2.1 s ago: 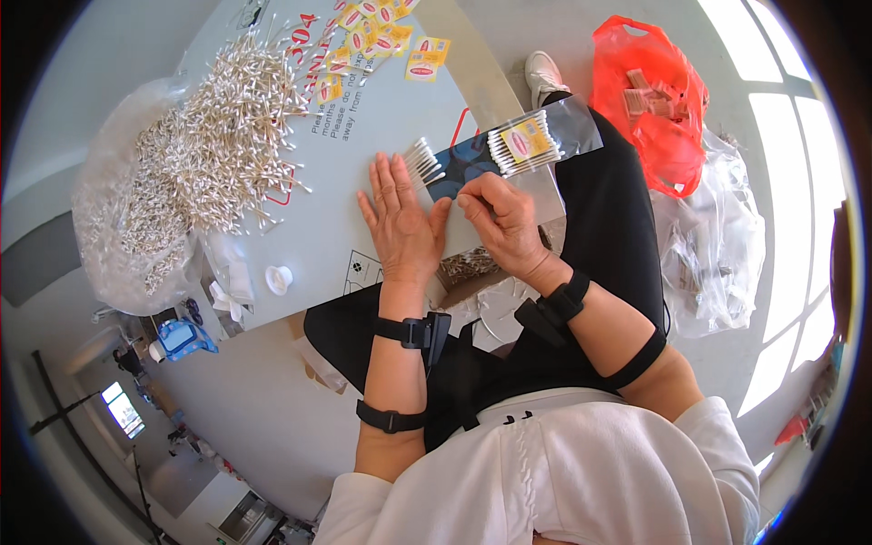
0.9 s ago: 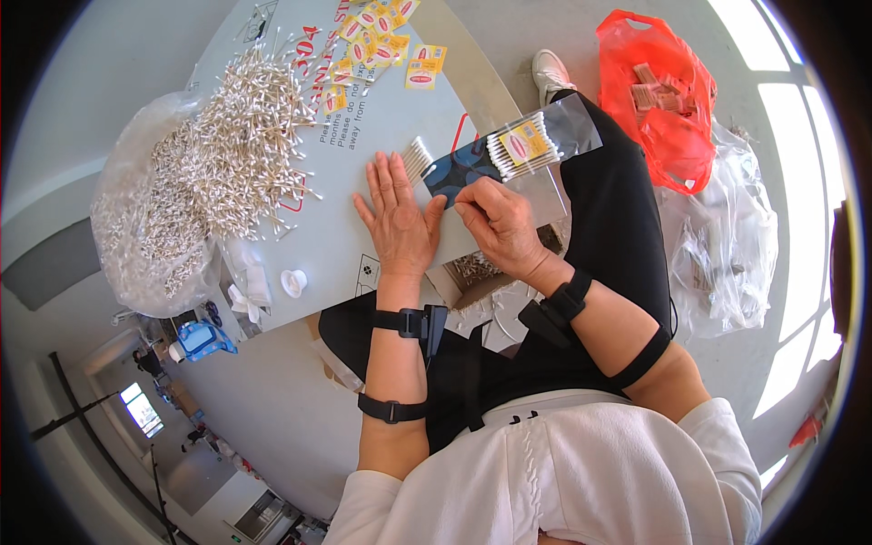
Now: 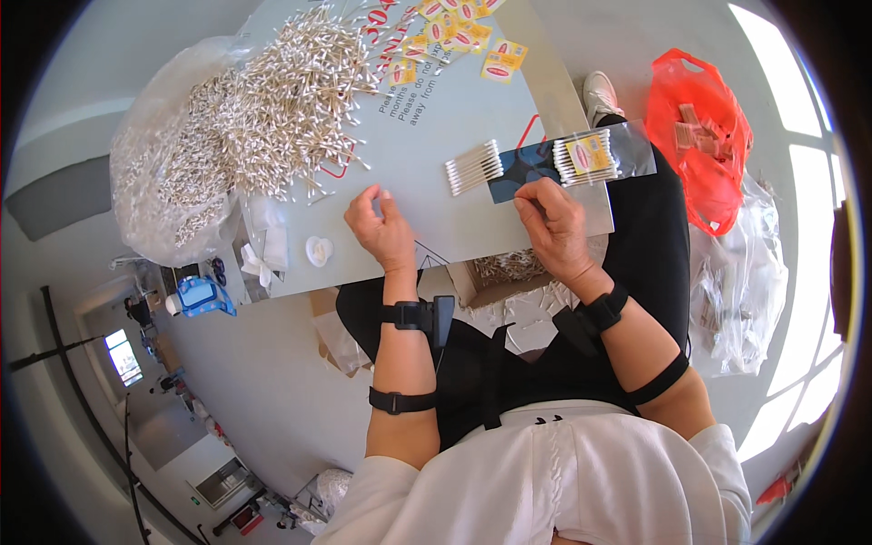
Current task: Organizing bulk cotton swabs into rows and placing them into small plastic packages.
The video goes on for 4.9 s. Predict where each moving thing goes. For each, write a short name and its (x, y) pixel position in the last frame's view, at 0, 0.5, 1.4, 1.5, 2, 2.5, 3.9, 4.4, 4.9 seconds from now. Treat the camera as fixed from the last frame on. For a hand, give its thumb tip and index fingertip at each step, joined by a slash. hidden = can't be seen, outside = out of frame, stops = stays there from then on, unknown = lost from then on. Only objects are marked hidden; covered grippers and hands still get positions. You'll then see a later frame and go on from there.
single cotton swab: hidden (413, 154) (448, 161) (448, 161) (448, 161) (448, 161) hidden hidden hidden
small pinch of cotton swabs: hidden hidden (435, 107) (449, 112) (442, 125) (439, 119) hidden hidden hidden
left hand: (393, 188)/(374, 180) (407, 166)/(402, 163) (429, 110)/(423, 109) (442, 112)/(436, 111) (424, 134)/(419, 131) (420, 128)/(416, 124) (415, 134)/(431, 113) (409, 137)/(432, 110) (421, 201)/(414, 180)
right hand: (521, 201)/(524, 200) (523, 201)/(526, 200) (520, 203)/(522, 200) (519, 203)/(521, 200) (518, 203)/(522, 201) (515, 203)/(519, 201) (510, 106)/(495, 93) (496, 123)/(489, 108) (542, 169)/(534, 158)

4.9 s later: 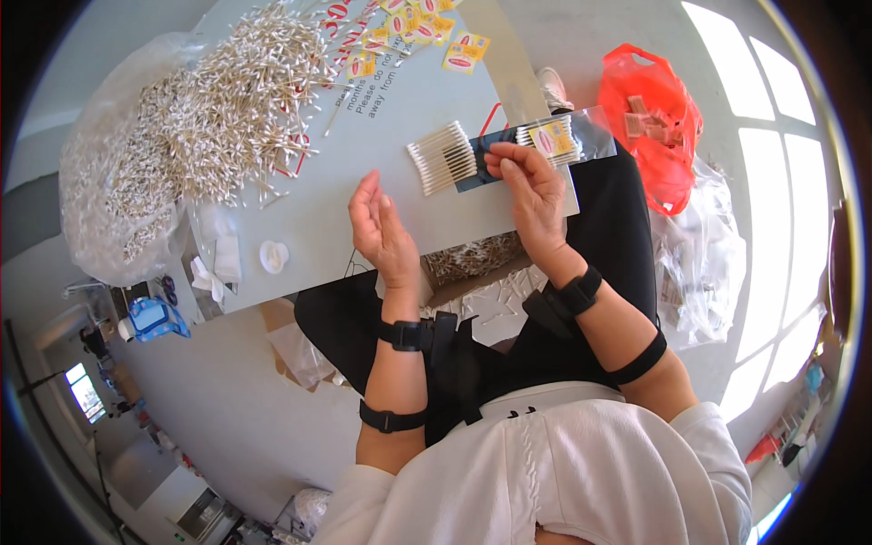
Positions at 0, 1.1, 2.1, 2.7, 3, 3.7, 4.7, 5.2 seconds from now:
row of cotton swabs: (441, 158) (451, 149) (454, 151) (454, 153) (453, 153) (457, 160) (461, 166) (455, 169)
left hand: (382, 194)/(373, 174) (477, 193)/(428, 141) (480, 190)/(431, 139) unknown
right hand: (507, 157)/(497, 146) (484, 178)/(479, 165) (479, 154)/(474, 138) (474, 147)/(469, 133) (472, 150)/(472, 145) (466, 136)/(464, 133) (444, 99)/(441, 91) (464, 140)/(459, 119)

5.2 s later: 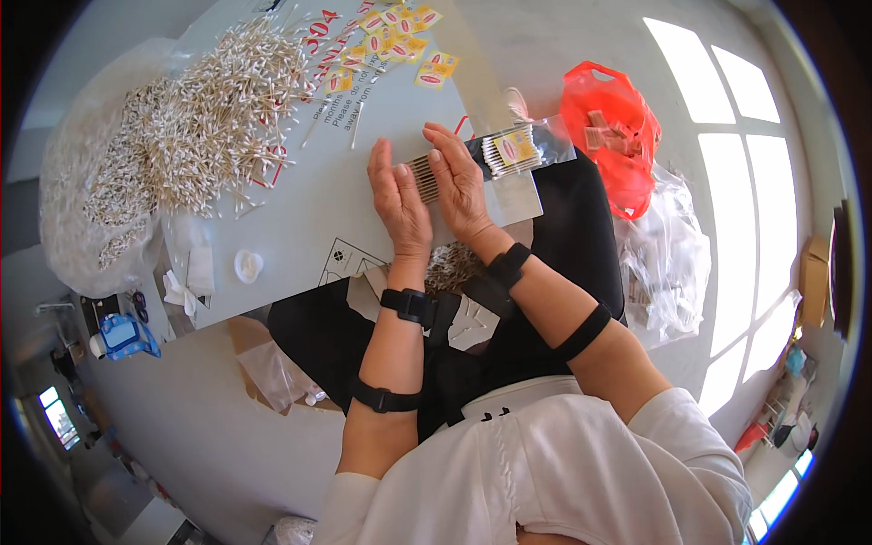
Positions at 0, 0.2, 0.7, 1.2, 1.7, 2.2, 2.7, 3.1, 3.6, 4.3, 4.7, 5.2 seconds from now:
row of cotton swabs: (424, 178) (437, 173) (456, 167) (455, 167) (479, 158) (478, 159) (476, 159) (493, 154) (493, 154) hidden hidden hidden
handful of cotton swabs: hidden hidden hidden hidden hidden hidden hidden hidden hidden (249, 139) (310, 131) (348, 141)
left hand: (401, 164)/(384, 139) (421, 158)/(402, 134) (463, 188)/(427, 143) (473, 203)/(439, 151) (492, 195)/(464, 141) (488, 180)/(448, 131) (466, 149)/(441, 120) (483, 143)/(463, 115) (480, 137)/(458, 112) (258, 161)/(260, 137) (304, 138)/(300, 123) (347, 181)/(310, 161)
right hand: (432, 151)/(427, 132) (447, 147)/(440, 129) (476, 176)/(463, 126) (481, 174)/(474, 130) (498, 165)/(500, 119) (537, 129)/(549, 102) (520, 124)/(509, 118) (519, 126)/(507, 124) (526, 125)/(514, 116) (431, 189)/(423, 180) (431, 189)/(424, 183) (382, 150)/(393, 113)

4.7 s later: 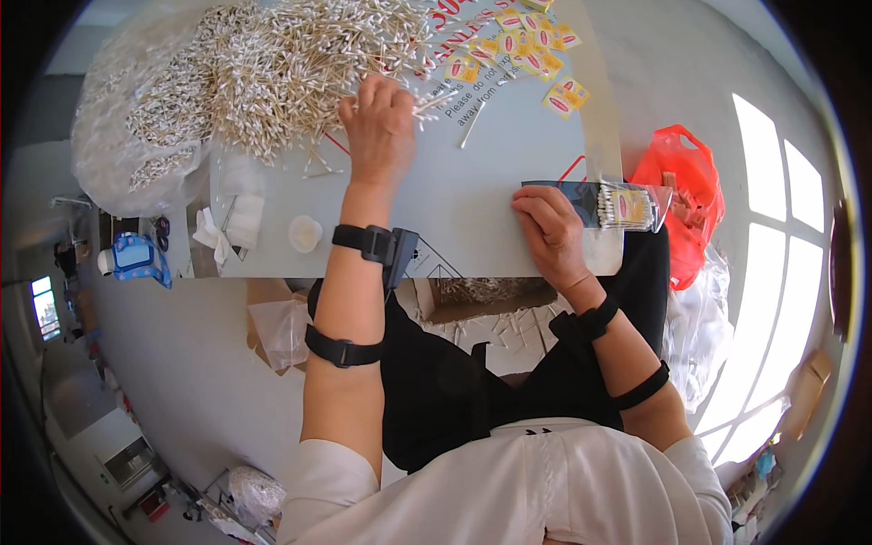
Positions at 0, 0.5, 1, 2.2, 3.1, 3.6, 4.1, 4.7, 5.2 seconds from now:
handful of cotton swabs: (413, 109) (454, 135) (467, 137) (485, 168) (497, 197) (510, 204) (510, 204) (499, 199) (494, 198)
left hand: (402, 114)/(404, 97) (438, 175)/(408, 142) (444, 157)/(441, 140) (450, 155)/(450, 146) (479, 199)/(477, 185) (450, 190)/(443, 174) (441, 185)/(431, 169) (485, 216)/(485, 194) (460, 211)/(461, 197)
right hand: (525, 214)/(522, 206) (489, 158)/(512, 124) (508, 148)/(515, 146) (535, 176)/(533, 169) (517, 177)/(521, 173) (553, 174)/(552, 168) (544, 238)/(545, 230) (522, 206)/(518, 182) (526, 202)/(524, 191)

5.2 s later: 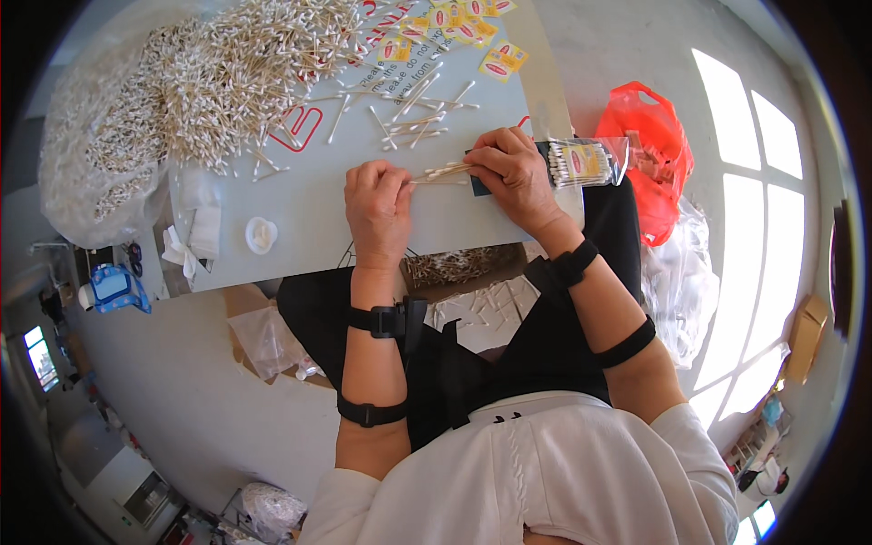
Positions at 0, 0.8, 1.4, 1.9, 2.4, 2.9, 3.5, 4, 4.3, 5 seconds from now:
handful of cotton swabs: (441, 172) (461, 166) (462, 167) (456, 168) (456, 168) (456, 168) (463, 166) stops
left hand: (411, 190)/(409, 176) (434, 159)/(433, 147) (387, 145)/(373, 143) (386, 141)/(380, 142) (411, 131)/(404, 126) (424, 132)/(416, 131) (403, 129)/(395, 130) (405, 141)/(400, 138) (413, 128)/(407, 123) (391, 112)/(395, 100)
right hand: (477, 172)/(472, 161) (495, 153)/(493, 130) (489, 144)/(487, 125) (480, 140)/(480, 123) (431, 137)/(432, 126) (447, 138)/(450, 136) (468, 147)/(470, 143) stops

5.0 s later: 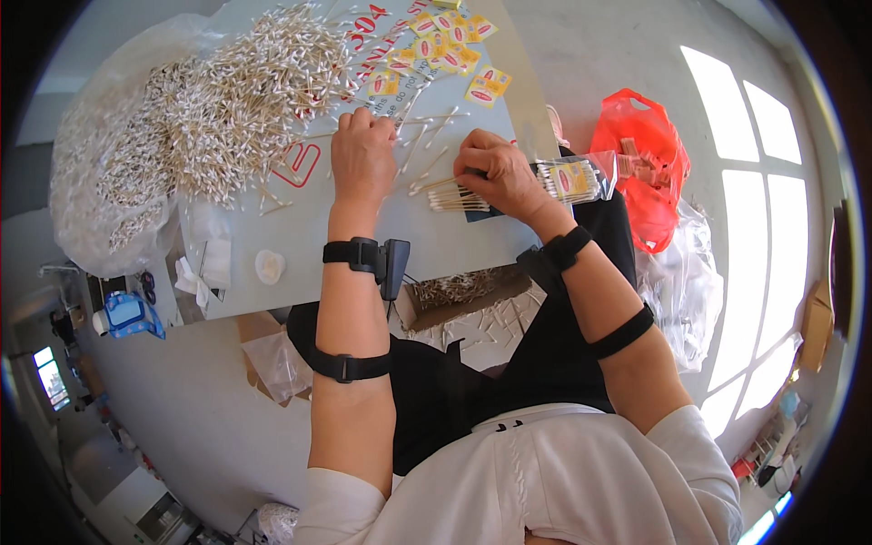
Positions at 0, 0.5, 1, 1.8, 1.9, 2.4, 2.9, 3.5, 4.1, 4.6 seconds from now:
left hand: (387, 143)/(390, 132) (425, 250)/(421, 245) (405, 143)/(402, 138) (386, 202)/(378, 195) (387, 195)/(380, 187) (380, 186)/(378, 183) (439, 173)/(438, 156) (468, 199)/(426, 159) (418, 181)/(400, 153) (430, 171)/(428, 166)
right hand: (463, 177)/(465, 175) (419, 142)/(421, 143) (467, 163)/(469, 161) (461, 158)/(462, 156) (453, 161)/(454, 158) (444, 155)/(445, 152) (485, 159)/(479, 147) (487, 152)/(473, 133) (482, 146)/(470, 132) (477, 151)/(471, 141)

